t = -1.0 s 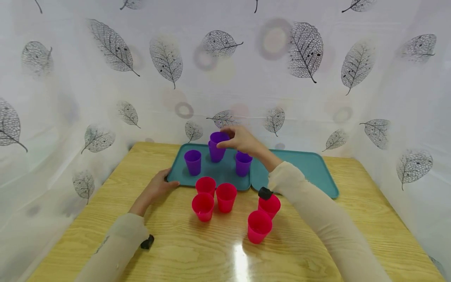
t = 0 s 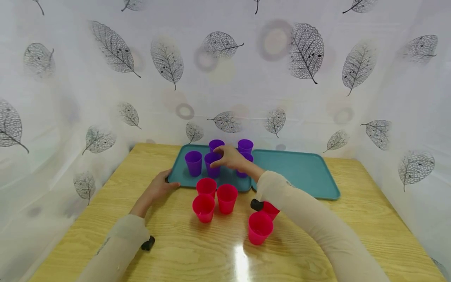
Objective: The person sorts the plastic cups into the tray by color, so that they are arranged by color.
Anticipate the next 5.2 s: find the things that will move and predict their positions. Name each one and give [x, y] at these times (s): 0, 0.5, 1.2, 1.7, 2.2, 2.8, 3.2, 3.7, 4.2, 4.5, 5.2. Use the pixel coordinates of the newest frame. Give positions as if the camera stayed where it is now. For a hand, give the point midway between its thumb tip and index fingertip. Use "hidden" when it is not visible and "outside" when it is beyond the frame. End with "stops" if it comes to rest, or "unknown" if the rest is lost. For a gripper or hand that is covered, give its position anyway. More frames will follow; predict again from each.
right hand: [211, 159] [212, 158] [239, 130] [275, 126] [309, 132] [336, 147] [344, 157] [340, 173] [336, 185] [333, 187] [333, 188]

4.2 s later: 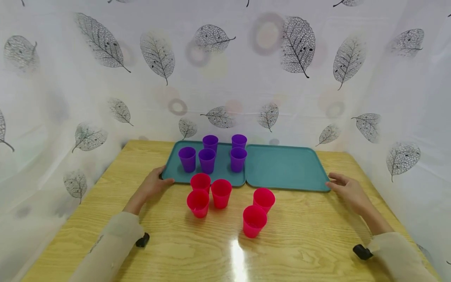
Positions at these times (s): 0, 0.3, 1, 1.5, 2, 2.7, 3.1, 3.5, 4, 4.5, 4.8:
red plastic cup: [198, 204] [198, 204] [198, 204] [198, 204] [198, 204] [199, 204] [198, 203] [199, 210] [212, 203] [236, 170] [250, 154]
left hand: [168, 172] [168, 172] [164, 167] [178, 175] [192, 196] [196, 202] [197, 201] [199, 204] [214, 196] [238, 162] [251, 145]

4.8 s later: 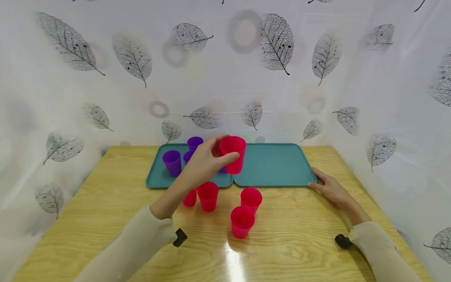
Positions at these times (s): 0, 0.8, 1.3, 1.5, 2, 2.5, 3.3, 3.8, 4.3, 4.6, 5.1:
red plastic cup: [233, 154] [253, 133] [254, 142] [253, 146] [252, 156] [251, 160] stops
left hand: [233, 145] [254, 124] [257, 134] [255, 139] [253, 150] [252, 152] [242, 121] [209, 131] [185, 157] [178, 162] [175, 170]

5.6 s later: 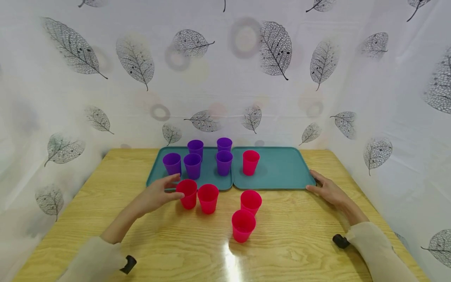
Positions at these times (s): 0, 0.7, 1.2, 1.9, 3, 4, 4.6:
red plastic cup: [187, 193] [188, 194] [188, 194] [181, 174] [237, 141] [273, 146] [274, 159]
left hand: [182, 185] [184, 190] [187, 191] [177, 170] [236, 134] [275, 141] [275, 154]

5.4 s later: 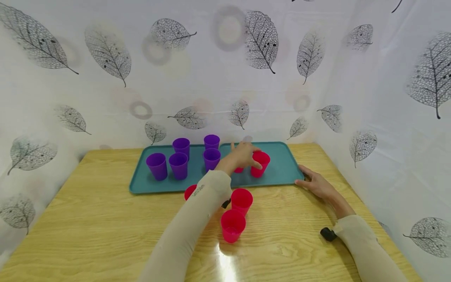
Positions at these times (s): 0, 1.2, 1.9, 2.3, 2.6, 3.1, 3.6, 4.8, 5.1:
red plastic cup: [190, 192] [190, 192] [190, 192] [190, 192] [190, 192] [193, 204] [194, 204] [216, 177] [221, 161]
left hand: [262, 158] [246, 134] [203, 169] [194, 187] [194, 190] [196, 193] [196, 194] [211, 170] [216, 156]

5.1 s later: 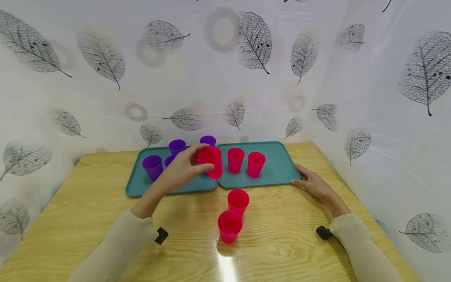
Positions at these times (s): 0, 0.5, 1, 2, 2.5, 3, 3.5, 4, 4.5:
red plastic cup: [211, 162] [220, 133] [228, 124] [235, 134] [238, 139] [238, 141] stops
left hand: [212, 156] [219, 125] [227, 116] [235, 127] [238, 134] [238, 137] [238, 138] [237, 130] [234, 120]

